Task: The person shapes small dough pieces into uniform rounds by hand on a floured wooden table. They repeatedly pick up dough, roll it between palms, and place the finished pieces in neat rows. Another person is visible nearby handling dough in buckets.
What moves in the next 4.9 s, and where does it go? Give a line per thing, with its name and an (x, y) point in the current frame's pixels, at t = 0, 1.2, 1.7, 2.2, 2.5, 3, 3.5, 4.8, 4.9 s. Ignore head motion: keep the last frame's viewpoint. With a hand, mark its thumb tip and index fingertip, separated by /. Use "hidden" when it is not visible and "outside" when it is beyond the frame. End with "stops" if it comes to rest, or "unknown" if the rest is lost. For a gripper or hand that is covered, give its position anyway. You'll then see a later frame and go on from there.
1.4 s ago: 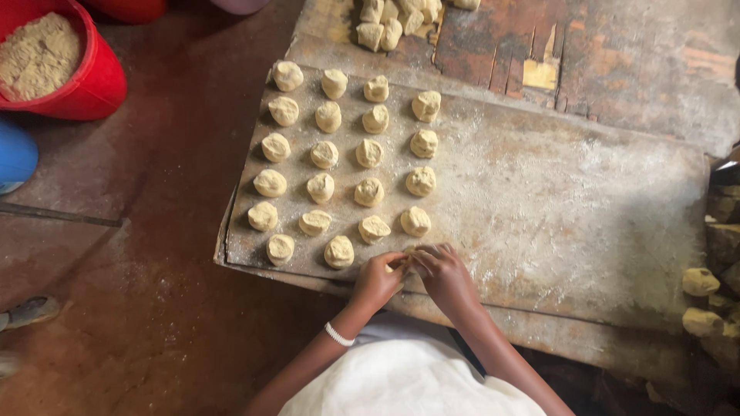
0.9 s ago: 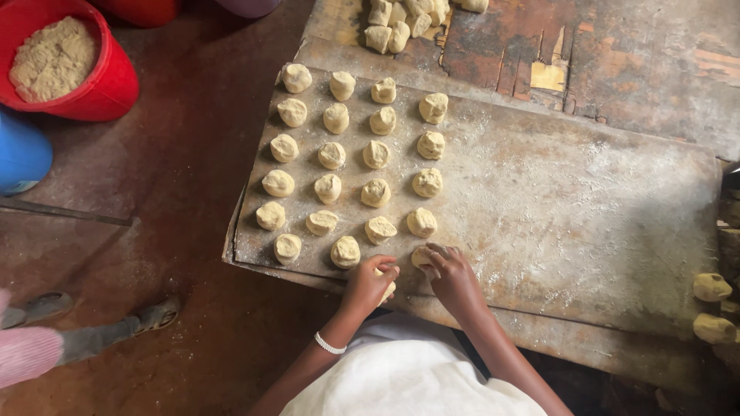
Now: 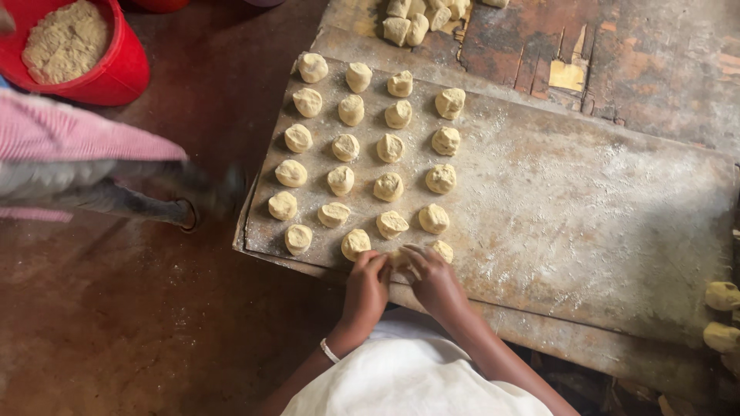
pale dough piece: (397, 261) (399, 255) hidden hidden hidden hidden (406, 245) stops
pale dough piece: hidden hidden outside outside outside outside (480, 117) (483, 111) (483, 111)
pale dough piece: hidden hidden outside outside outside (533, 5) (466, 94) (498, 176) (505, 147)
left hand: (389, 268)/(386, 256) (396, 265)/(395, 261) (460, 113)/(458, 112) (533, 5)/outside outside (523, 5)/(526, 7) (451, 95)/(461, 80) (480, 180)/(462, 170) (476, 180)/(460, 171)
right hand: (403, 271)/(402, 250) (419, 279)/(403, 260) (506, 160)/(501, 155) outside outside (617, 18)/(604, 9) (478, 125)/(483, 111) (503, 182)/(496, 160) (501, 157)/(501, 140)

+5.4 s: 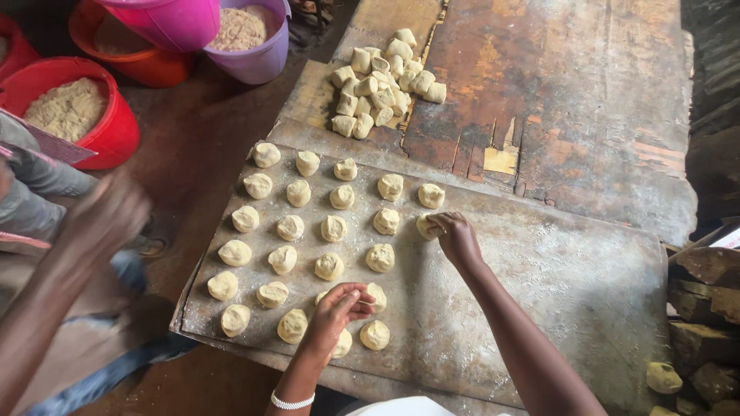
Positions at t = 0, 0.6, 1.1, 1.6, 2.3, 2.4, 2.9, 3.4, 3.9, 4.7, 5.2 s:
pale dough piece: (435, 92) (435, 92) (435, 92) (438, 96) (457, 232) (460, 255) (431, 262) (427, 265) stops
pale dough piece: (422, 83) (422, 83) (422, 83) (424, 132) (430, 244) (422, 283) (377, 344) (381, 356) (411, 341) (430, 305) (425, 302)
left hand: (355, 292)/(367, 288) (374, 271)/(383, 271) (417, 141)/(417, 140) (421, 96)/(432, 89) (417, 235)/(433, 226) (420, 277)/(423, 264) (383, 344)/(388, 322) (381, 348)/(390, 331) (396, 325)/(415, 330) (385, 334)/(393, 322) (412, 303)/(420, 299)
right hand: (432, 223)/(426, 212) (443, 215)/(438, 206) (444, 125)/(447, 112) (434, 107)/(438, 91) (460, 239)/(455, 215) (461, 260)/(455, 239) (434, 270)/(428, 250) (436, 265)/(421, 251) (415, 365)/(412, 334) (426, 312)/(425, 295) (421, 310)/(434, 290)

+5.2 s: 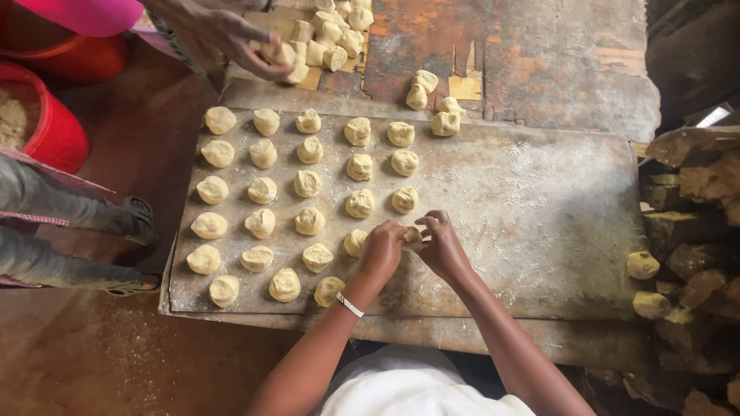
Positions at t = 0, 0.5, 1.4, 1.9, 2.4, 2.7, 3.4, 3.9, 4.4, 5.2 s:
pale dough piece: (445, 124) (445, 124) (411, 161) (410, 273) (408, 272) (407, 272) (400, 272) stops
pale dough piece: (450, 107) (450, 107) (451, 107) (470, 225) (458, 285) (462, 285) (435, 143) (425, 142) (430, 138) (430, 138)
pale dough piece: (425, 81) (425, 81) (425, 81) (425, 81) (425, 81) (425, 81) (425, 81) (425, 81) (425, 81) (442, 158)
left hand: (398, 238)/(406, 233) (400, 236)/(399, 220) (407, 170)/(400, 156) (413, 284)/(404, 262) (409, 285)/(405, 261) (410, 289)/(406, 266) (403, 257)/(404, 241) (398, 230)/(399, 216) (411, 201)/(413, 188) (422, 196)/(424, 187)
right hand: (408, 243)/(418, 223) (453, 179)/(455, 170) (439, 117)/(444, 110) (469, 231)/(462, 222) (451, 291)/(457, 274) (456, 289)/(461, 273) (436, 146)/(434, 133) (430, 143)/(420, 133) (446, 97)/(422, 81) (437, 168)/(432, 152)

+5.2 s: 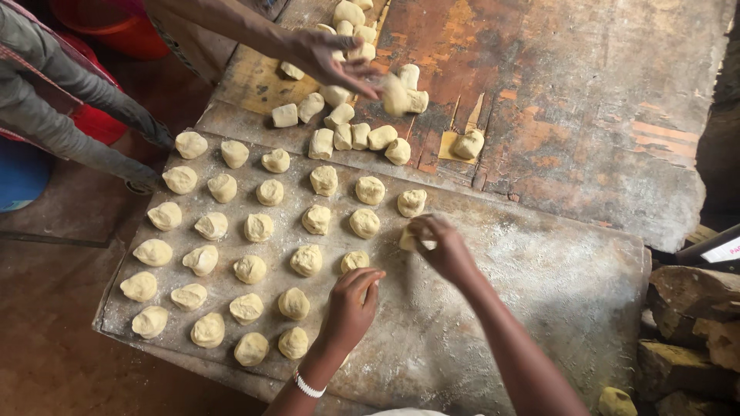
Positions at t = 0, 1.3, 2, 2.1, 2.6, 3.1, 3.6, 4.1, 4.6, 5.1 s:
pale dough piece: (468, 144) (468, 144) (468, 144) (467, 144) (452, 258) (400, 331) (397, 320) stops
pale dough piece: hidden hidden (441, 156) (441, 156) (441, 156) (441, 156) (441, 156) (466, 170) (383, 389) (379, 383)
left hand: (376, 284)/(381, 273) (385, 281)/(388, 272) (392, 285)/(389, 270) (389, 284)/(387, 271) (351, 295)/(351, 285) (390, 331)/(394, 324) (386, 322)/(384, 311) (323, 323)/(322, 316) (381, 396)/(385, 382) (372, 398)/(375, 372)
right hand: (412, 243)/(409, 224) (403, 290)/(399, 268) (470, 156)/(484, 156) (454, 143)/(474, 157) (451, 261)/(446, 238) (403, 336)/(400, 319) (464, 207)/(464, 199) (461, 173)/(466, 156) (387, 392)/(381, 364) (389, 386)/(385, 361)

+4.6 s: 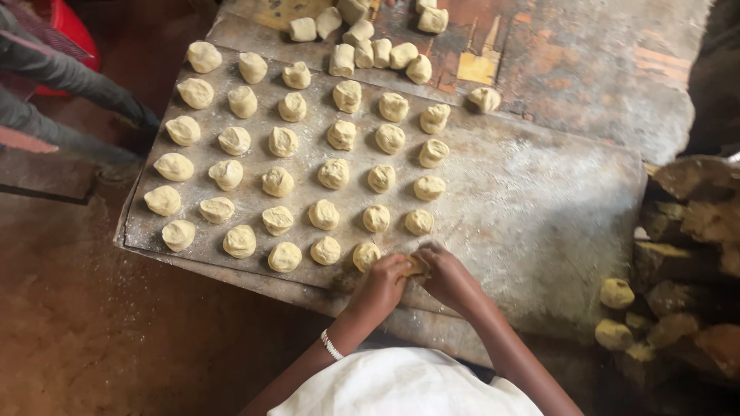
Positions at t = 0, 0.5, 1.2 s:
left hand: (407, 278)/(410, 267) (398, 282)/(400, 259) (421, 252)/(416, 242)
right hand: (413, 274)/(406, 251) (412, 273)/(408, 253) (487, 117)/(509, 97)

